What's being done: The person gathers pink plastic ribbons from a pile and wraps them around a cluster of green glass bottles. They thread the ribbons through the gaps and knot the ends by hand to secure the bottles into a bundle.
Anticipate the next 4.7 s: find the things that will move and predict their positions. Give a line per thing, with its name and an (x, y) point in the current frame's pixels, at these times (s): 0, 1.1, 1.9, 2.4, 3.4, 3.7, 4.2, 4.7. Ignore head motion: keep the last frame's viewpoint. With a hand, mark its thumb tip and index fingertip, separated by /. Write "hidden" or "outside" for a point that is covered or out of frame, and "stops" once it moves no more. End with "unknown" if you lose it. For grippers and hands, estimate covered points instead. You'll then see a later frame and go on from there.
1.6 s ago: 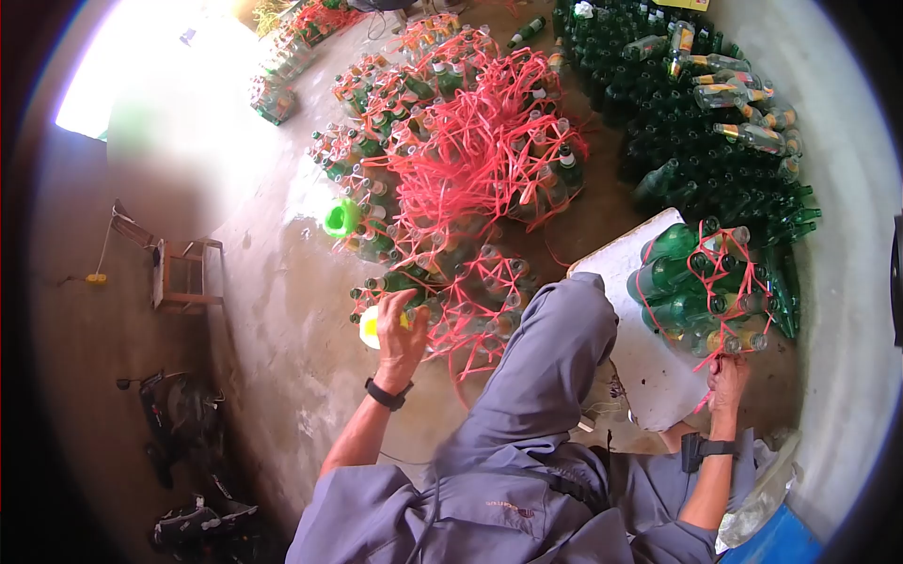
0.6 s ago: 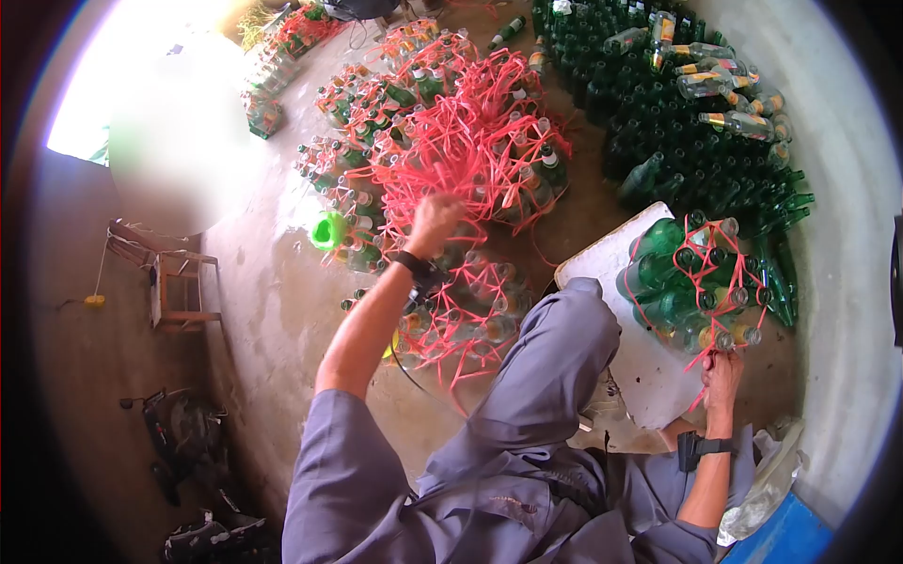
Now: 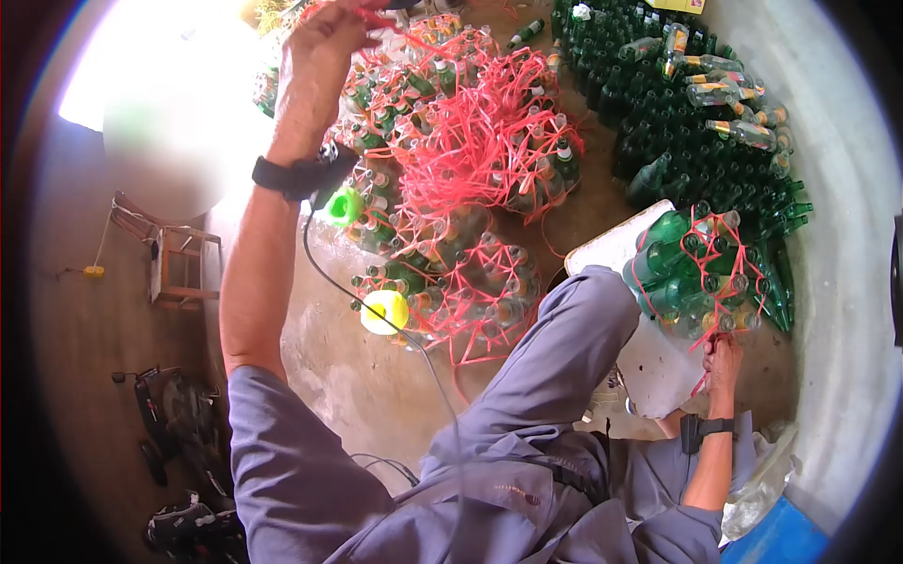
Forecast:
thin pink plastic ribbon: (456, 375) (456, 375) (465, 379) (488, 361) (395, 329) (433, 343) hidden hidden
short pink plastic ribbon: (375, 18) (444, 226) hidden hidden hidden hidden hidden hidden
left hand: (360, 16)/outside (431, 226)/(434, 230) (499, 360)/(498, 348) (476, 354)/(475, 349) (381, 259)/(381, 252) (424, 300)/(420, 291) (434, 224)/(433, 210) (443, 191)/(448, 173)

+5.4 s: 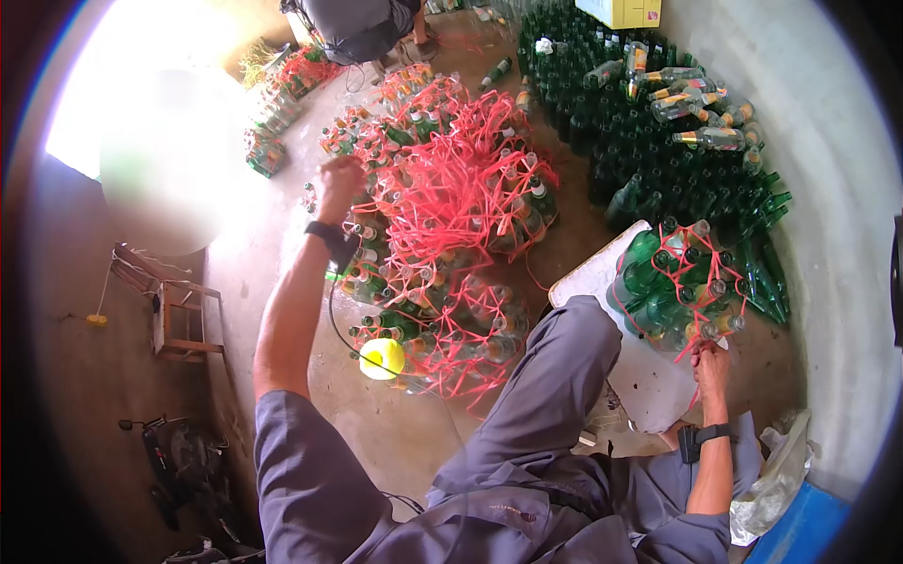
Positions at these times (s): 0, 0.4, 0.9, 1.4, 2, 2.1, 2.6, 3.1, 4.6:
long pink plastic ribbon: (378, 164) (293, 106) (249, 17) (669, 225) (716, 343) (712, 368) (683, 407) (691, 385) (691, 405)
left hand: (355, 163)/(360, 161) (250, 83)/(251, 83) unknown
right hand: (704, 346)/(694, 351) (703, 338)/(693, 354) (702, 342)/(691, 355) (704, 340)/(690, 353) (704, 337)/(693, 358) (705, 339)/(693, 359) (716, 344)/(699, 361) (727, 353)/(701, 371) (712, 393)/(707, 374)

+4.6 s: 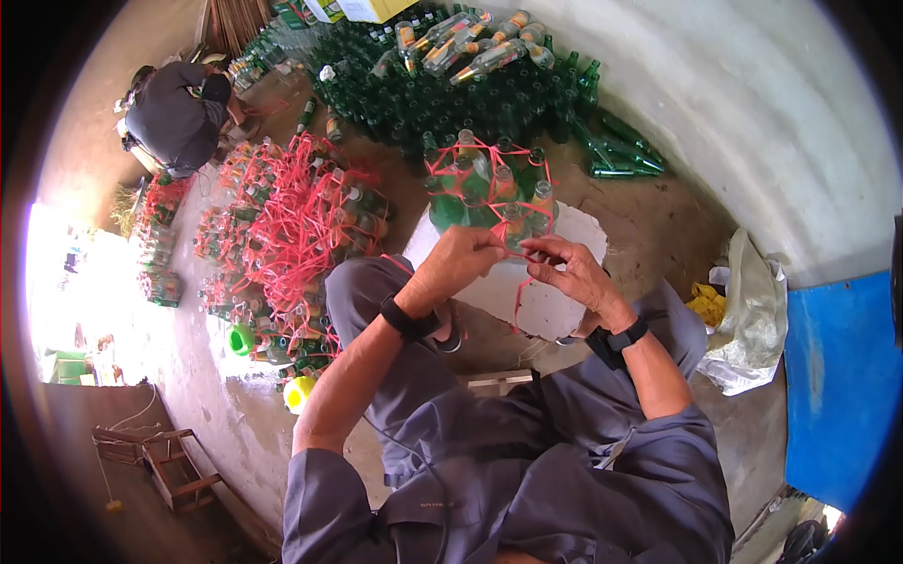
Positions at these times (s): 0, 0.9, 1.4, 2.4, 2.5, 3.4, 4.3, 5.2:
long pink plastic ribbon: (522, 285) (540, 176) (556, 179) (621, 172) (622, 188) (653, 260) (587, 261) (575, 286)
knotted pink plastic ribbon: (508, 214) (508, 214) (508, 214) (508, 214) (508, 214) (508, 214) (508, 214) (500, 175)
left hand: (500, 253)/(500, 260) (288, 201)/(293, 199) (277, 206)/(280, 205) (323, 216)/(325, 217) (326, 217)/(327, 217) (347, 252)/(350, 257) (516, 305)/(508, 305) (543, 222)/(550, 207)
right hand: (530, 262)/(523, 249) (691, 185)/(679, 193) (679, 185)/(669, 194) (734, 200)/(726, 207) (738, 204)/(730, 211) (796, 280)/(790, 275) (528, 311)/(527, 307) (596, 257)/(586, 265)

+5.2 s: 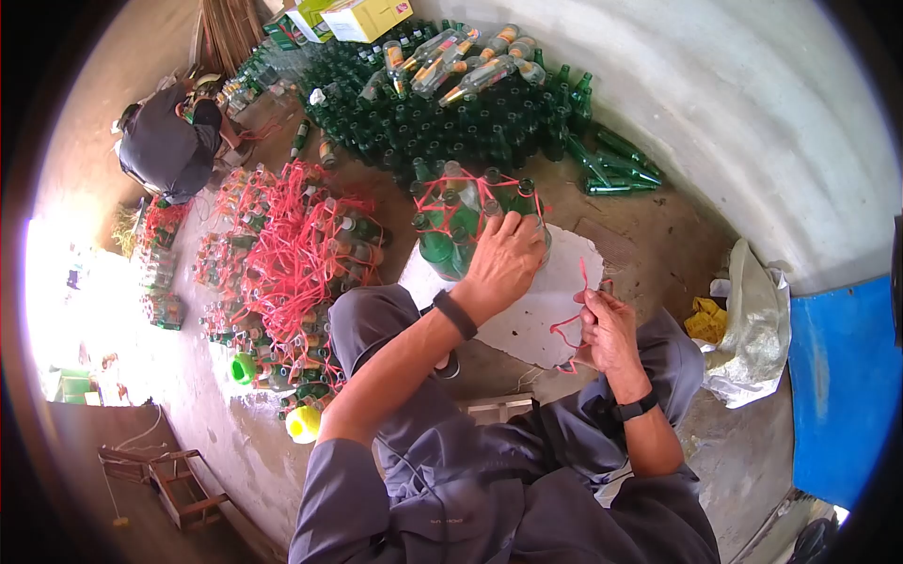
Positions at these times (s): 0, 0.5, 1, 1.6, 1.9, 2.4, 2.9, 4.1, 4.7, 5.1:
long pink plastic ribbon: (567, 323) (562, 322) (562, 303) (540, 272) (525, 279) (519, 282) (512, 297) (506, 320) (496, 315) (493, 321)
knotted pink plastic ribbon: (487, 211) (553, 229) (567, 269) (491, 249) stops
left hand: (532, 260)/(539, 243) (530, 254)/(533, 239) (539, 288)/(547, 272) (528, 294)/(528, 289) (525, 297)/(525, 292) (524, 289)/(530, 275) (515, 296)/(521, 279) (501, 287)/(502, 307) (499, 286)/(499, 305) (499, 283)/(504, 295)
right hand: (588, 293)/(578, 301) (567, 272)/(558, 281) (569, 246)/(559, 254) (545, 276)/(533, 277) (536, 288)/(524, 288) (532, 285)/(517, 295) (537, 276)/(522, 293) (514, 313)/(513, 290) (506, 312)/(501, 304) (499, 321)/(495, 315)

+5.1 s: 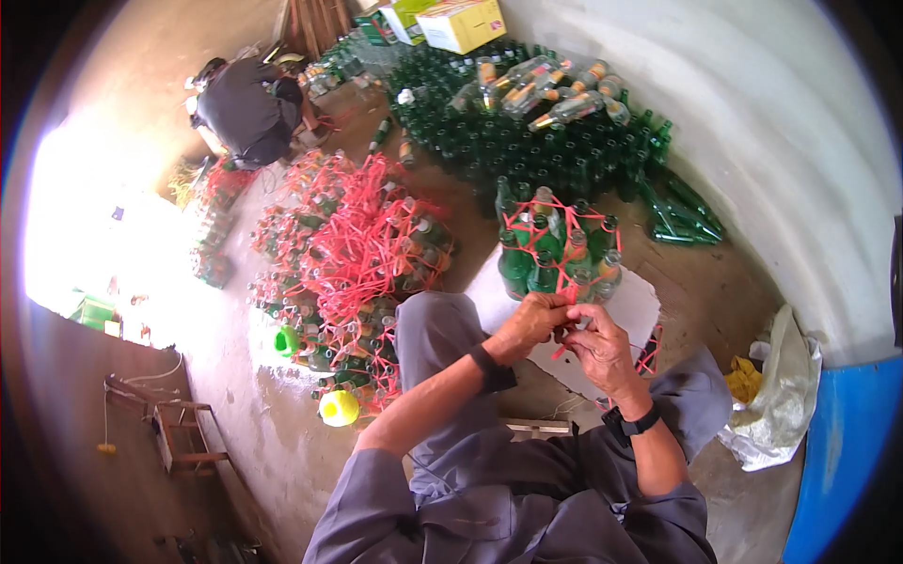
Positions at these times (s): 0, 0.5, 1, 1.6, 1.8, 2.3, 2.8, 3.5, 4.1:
long pink plastic ribbon: (563, 343) (575, 321) (583, 334) (581, 338) (578, 335) (570, 330) (572, 336) stops
left hand: (574, 308)/(576, 321) (567, 306)/(580, 310) (574, 325)/(580, 322) (579, 333)/(581, 325) (570, 320)/(570, 319) (569, 318)/(564, 320) (567, 333)/(568, 329) stops
right hand: (569, 344)/(568, 337) (576, 326)/(574, 319) (586, 315)/(582, 314) (576, 325)/(567, 325) (574, 326)/(566, 318) (580, 319)/(570, 320) (579, 315)/(569, 317) (577, 316)/(566, 321) (582, 318)/(576, 306)

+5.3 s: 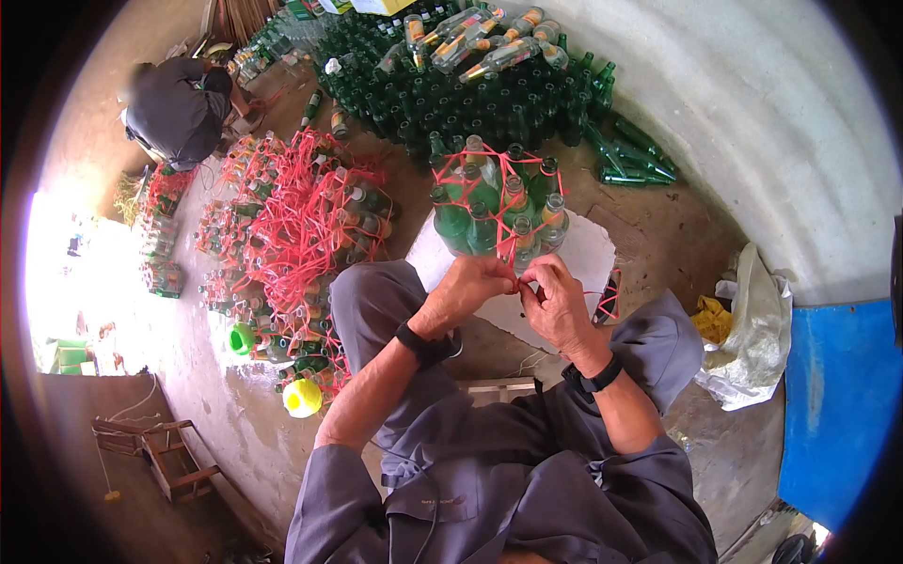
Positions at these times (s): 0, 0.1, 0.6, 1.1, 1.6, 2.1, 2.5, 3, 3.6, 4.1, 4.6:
long pink plastic ribbon: (522, 285) (521, 284) (520, 285) (517, 282) (514, 282) (508, 287) (508, 298) (505, 307) (512, 309) (577, 313) (572, 312)
knotted pink plastic ribbon: (502, 235) (501, 235) (502, 235) (500, 234) (493, 236) (489, 233) (487, 233) (488, 232) (489, 241) (487, 246) (495, 240)
left hand: (510, 287)/(512, 283) (510, 286)/(511, 282) (509, 286)/(512, 283) (507, 278)/(508, 270) (499, 271)/(503, 271) (494, 263)/(494, 274) (490, 258)/(491, 269) (491, 256)/(492, 268) (507, 289)/(510, 290) (499, 290)/(496, 297) (491, 272)/(494, 284)
right hand: (526, 285)/(528, 276) (525, 286)/(527, 278) (519, 289)/(524, 284) (521, 286)/(526, 281) (519, 287)/(524, 283) (515, 296)/(519, 292) (516, 313)/(520, 312) (512, 324)/(515, 321) (503, 320)/(503, 311) (508, 311)/(518, 321) (506, 312)/(512, 322)

